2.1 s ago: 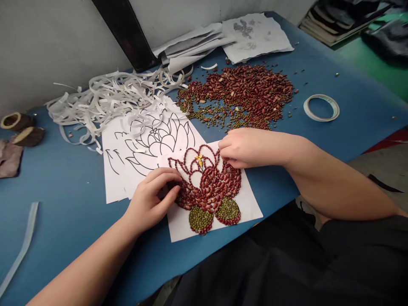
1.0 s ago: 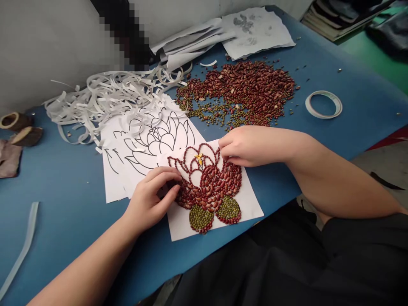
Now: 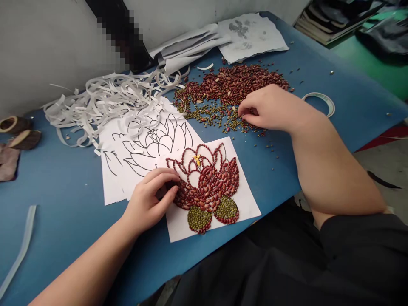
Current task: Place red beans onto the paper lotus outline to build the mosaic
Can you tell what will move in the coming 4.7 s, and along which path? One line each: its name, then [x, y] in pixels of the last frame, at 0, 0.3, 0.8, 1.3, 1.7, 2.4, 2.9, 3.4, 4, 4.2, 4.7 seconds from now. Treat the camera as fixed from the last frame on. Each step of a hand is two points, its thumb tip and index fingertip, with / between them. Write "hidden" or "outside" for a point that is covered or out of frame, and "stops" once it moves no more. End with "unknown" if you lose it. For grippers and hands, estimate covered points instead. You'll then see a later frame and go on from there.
red bean: hidden hidden hidden [228, 142] [226, 156] [225, 156] hidden hidden hidden hidden hidden
right hand: [241, 116]/[238, 119] [236, 116]/[232, 120] [234, 114]/[232, 118] [228, 143]/[227, 149] [224, 155]/[226, 161] [224, 156]/[225, 160] [223, 155]/[227, 162] [244, 105]/[241, 110] [234, 117]/[236, 119] [232, 115]/[237, 118] [244, 112]/[243, 115]

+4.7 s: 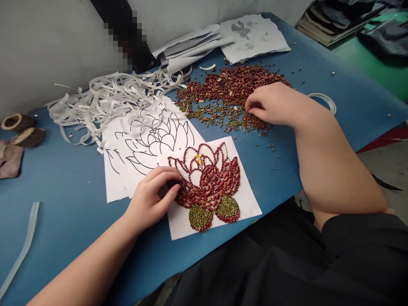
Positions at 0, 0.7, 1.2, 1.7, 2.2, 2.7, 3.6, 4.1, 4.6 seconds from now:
red bean: hidden hidden [229, 131] [226, 154] [226, 153] hidden hidden hidden hidden
red bean: hidden hidden hidden hidden hidden hidden hidden [233, 123] [226, 150]
right hand: [246, 112]/[245, 115] [241, 114]/[242, 115] [233, 130]/[229, 134] [226, 152]/[228, 158] [226, 151]/[226, 157] [226, 150]/[227, 159] [233, 111]/[236, 112] [232, 122]/[233, 126] [226, 148]/[230, 154]

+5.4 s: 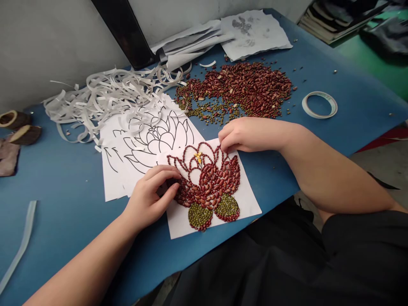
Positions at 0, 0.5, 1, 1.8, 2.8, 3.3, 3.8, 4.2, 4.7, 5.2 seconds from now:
right hand: [224, 148]/[227, 155] [226, 145]/[226, 155] [239, 109]/[232, 113] [231, 105]/[232, 107] [229, 139]/[225, 146] [230, 143]/[227, 149] [231, 148]/[230, 150] [230, 154]/[231, 156] [231, 154]/[232, 157] [229, 144]/[231, 145]

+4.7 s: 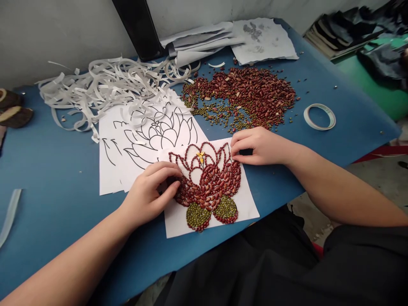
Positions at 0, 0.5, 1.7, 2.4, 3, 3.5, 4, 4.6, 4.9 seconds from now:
paper with lotus bean mosaic: [208, 185] [208, 185] [208, 185] [208, 185] [209, 185] [207, 185] [198, 182] stops
left hand: [175, 181]/[182, 179] [176, 181]/[182, 179] [176, 181]/[182, 179] [176, 181]/[182, 178] [183, 202]/[180, 204] [173, 220]/[179, 172] [141, 188]/[144, 150] [158, 165]/[159, 154] [156, 164]/[160, 154]
right hand: [234, 157]/[234, 160] [233, 146]/[233, 148] [233, 145]/[229, 151] [233, 147]/[228, 149] [235, 144]/[231, 149] [236, 145]/[231, 149] [233, 153]/[229, 157] [236, 158]/[232, 165] [235, 159]/[232, 164]

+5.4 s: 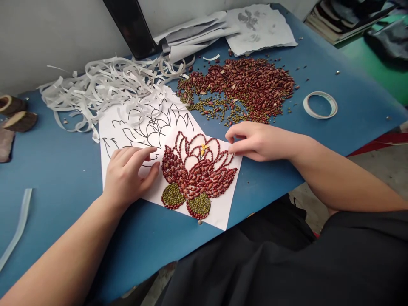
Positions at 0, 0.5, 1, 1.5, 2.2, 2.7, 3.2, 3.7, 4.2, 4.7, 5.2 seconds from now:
left hand: [155, 161]/[159, 153] [153, 165]/[159, 159] [153, 167]/[158, 161] [153, 167]/[158, 161] [154, 166]/[159, 161] [154, 167]/[159, 161] [155, 167]/[160, 161] [155, 167]/[160, 161] [155, 168]/[160, 162] [157, 169]/[157, 172] [158, 169]/[158, 171]
right hand: [235, 148]/[232, 153] [238, 106]/[230, 106] [226, 106]/[226, 110] [232, 106]/[230, 108] [238, 156]/[237, 161] [237, 155]/[235, 161] [238, 153]/[237, 159] [235, 152]/[233, 158] [242, 144]/[241, 147] [254, 120]/[252, 118] [246, 120]/[242, 126]

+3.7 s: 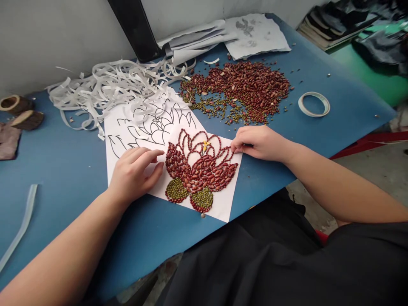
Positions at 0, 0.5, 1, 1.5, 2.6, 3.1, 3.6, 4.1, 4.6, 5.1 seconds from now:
left hand: [160, 162]/[164, 156] [159, 163]/[164, 157] [161, 164]/[161, 167] stops
right hand: [236, 148]/[234, 153] [242, 139]/[241, 142] [252, 118]/[251, 116] [245, 118]/[241, 124] [237, 145]/[236, 147] [235, 148]/[234, 152] [236, 147]/[236, 151] [239, 145]/[236, 147] [238, 143]/[236, 148] [249, 116]/[247, 117]

